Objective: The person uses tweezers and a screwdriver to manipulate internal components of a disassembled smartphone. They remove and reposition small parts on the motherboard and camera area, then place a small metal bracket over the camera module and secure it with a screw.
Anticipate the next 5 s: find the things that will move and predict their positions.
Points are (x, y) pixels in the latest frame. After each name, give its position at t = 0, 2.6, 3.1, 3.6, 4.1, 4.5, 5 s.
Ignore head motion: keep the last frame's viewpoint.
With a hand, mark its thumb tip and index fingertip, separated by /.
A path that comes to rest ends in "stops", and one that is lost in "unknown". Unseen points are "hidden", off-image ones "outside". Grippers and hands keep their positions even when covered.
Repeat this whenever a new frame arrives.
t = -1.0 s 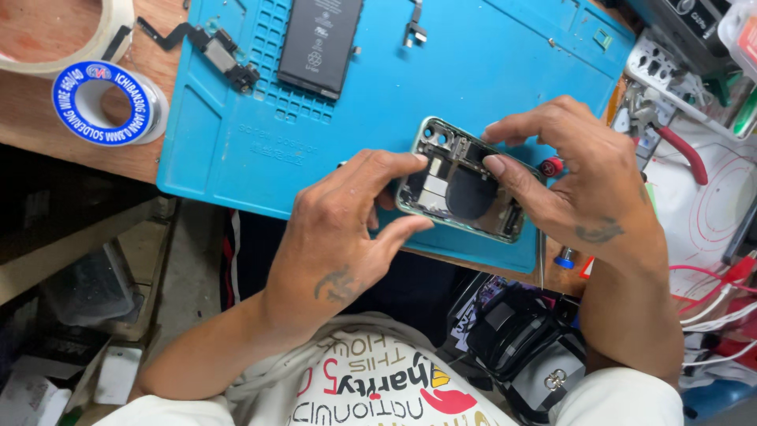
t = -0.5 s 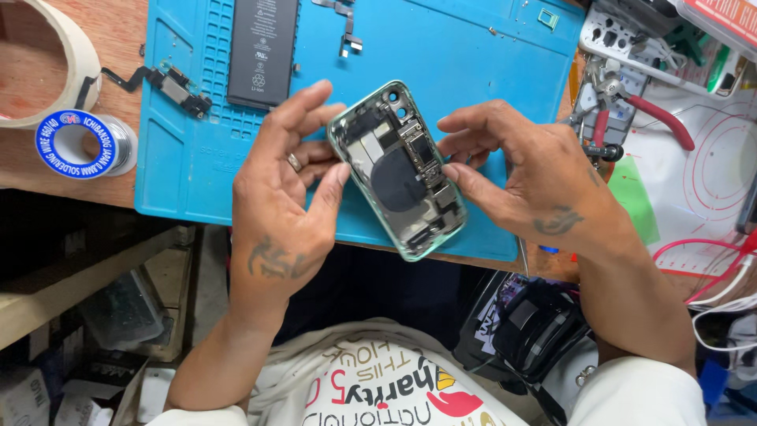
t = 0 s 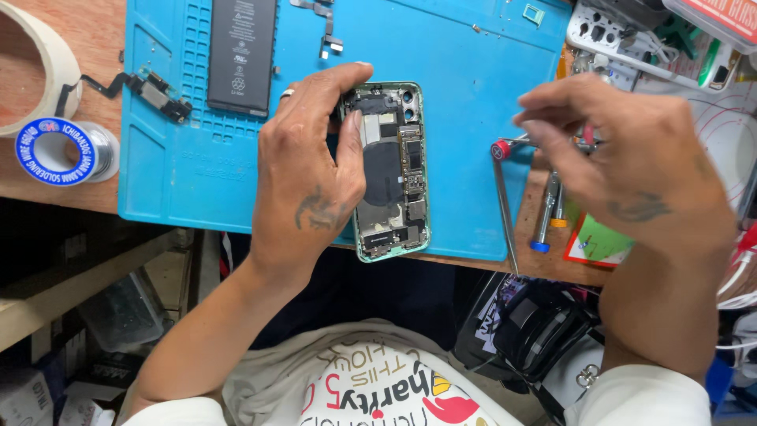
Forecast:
silver precision screwdriver with black cap: hidden hidden hidden (638, 8) (680, 82) (703, 95) (702, 118)
left hand: (358, 113)/(366, 65) outside outside (481, 12)/(459, 1) (511, 105)/(499, 64) (538, 124)/(552, 86) (552, 134)/(547, 110)
right hand: (531, 130)/(535, 101) outside outside (614, 31)/outside (678, 84)/outside (720, 96)/outside (703, 119)/outside

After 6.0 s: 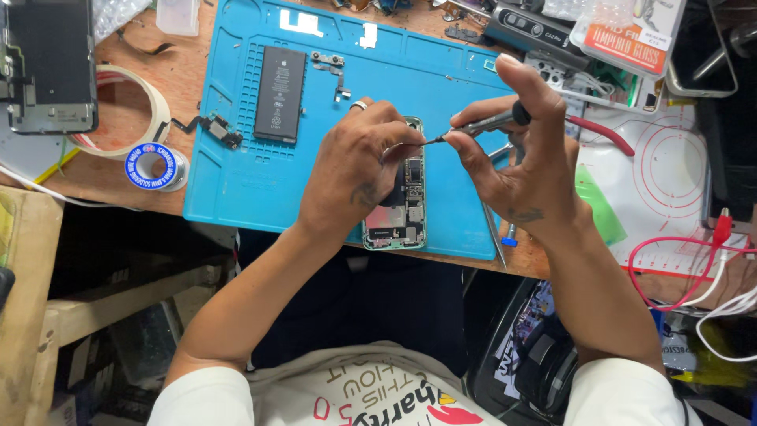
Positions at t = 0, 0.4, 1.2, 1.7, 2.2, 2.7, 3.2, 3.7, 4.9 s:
silver precision screwdriver with black cap: (479, 127) (468, 127) (460, 125) (494, 129) (495, 128) (496, 131) (500, 141) (503, 141) (485, 135)
left hand: (414, 147)/(420, 141) (391, 160)/(395, 147) (399, 176)/(398, 167) (414, 172)/(413, 146) (420, 172)/(421, 159) (420, 171)/(418, 165) (420, 173)/(419, 167) (417, 169)/(417, 162) (400, 155)/(402, 146)
right hand: (451, 136)/(513, 71) (442, 134)/(489, 75) (434, 134)/(472, 75) (479, 132)/(531, 66) (484, 132)/(535, 67) (481, 135)/(538, 69) (483, 151)/(555, 76) (486, 149)/(561, 85) (468, 145)/(528, 87)

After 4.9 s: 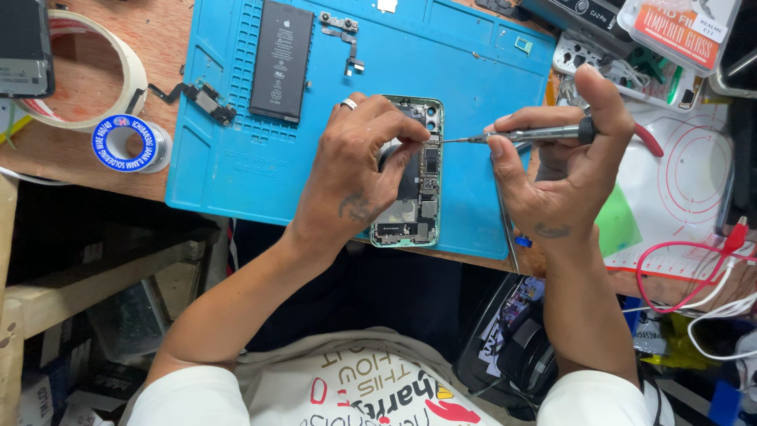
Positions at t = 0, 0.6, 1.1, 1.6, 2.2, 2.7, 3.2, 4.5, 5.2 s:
silver precision screwdriver with black cap: (520, 135) (511, 136) (483, 141) (473, 132) (480, 138) (479, 135) (477, 140) (549, 22) (507, 88)
left hand: (419, 151)/(423, 141) (406, 143)/(418, 136) (401, 146)/(415, 139) (394, 136)/(410, 128) (395, 136)/(412, 130) (398, 140)/(416, 134) (398, 151)/(418, 141) (401, 134)/(415, 131) (416, 118)/(406, 101)
right hand: (495, 143)/(584, 86) (484, 138)/(560, 83) (460, 143)/(508, 81) (441, 123)/(470, 90) (447, 145)/(489, 112) (465, 128)/(486, 101) (453, 142)/(478, 124) (527, 25)/(554, 15) (500, 94)/(561, 74)

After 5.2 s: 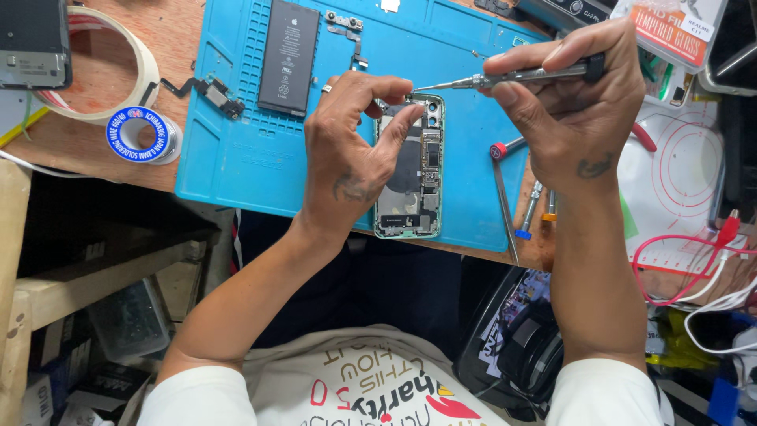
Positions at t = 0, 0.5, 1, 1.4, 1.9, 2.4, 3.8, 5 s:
silver precision screwdriver with black cap: (509, 79) (508, 86) (514, 89) (515, 89) (515, 92) (530, 98) (471, 121) (465, 124)
left hand: (421, 108)/(411, 92) (416, 106)/(411, 102) (417, 110)/(415, 100) (417, 114)/(415, 102) (417, 114)/(415, 103) (410, 110)/(413, 81) (388, 121)/(412, 102) (386, 122)/(411, 106)
right hand: (502, 85)/(560, 65) (498, 89)/(557, 67) (500, 94)/(562, 75) (507, 101)/(561, 72) (505, 103)/(560, 75) (509, 103)/(575, 72) (437, 132)/(473, 75) (433, 129)/(465, 113)

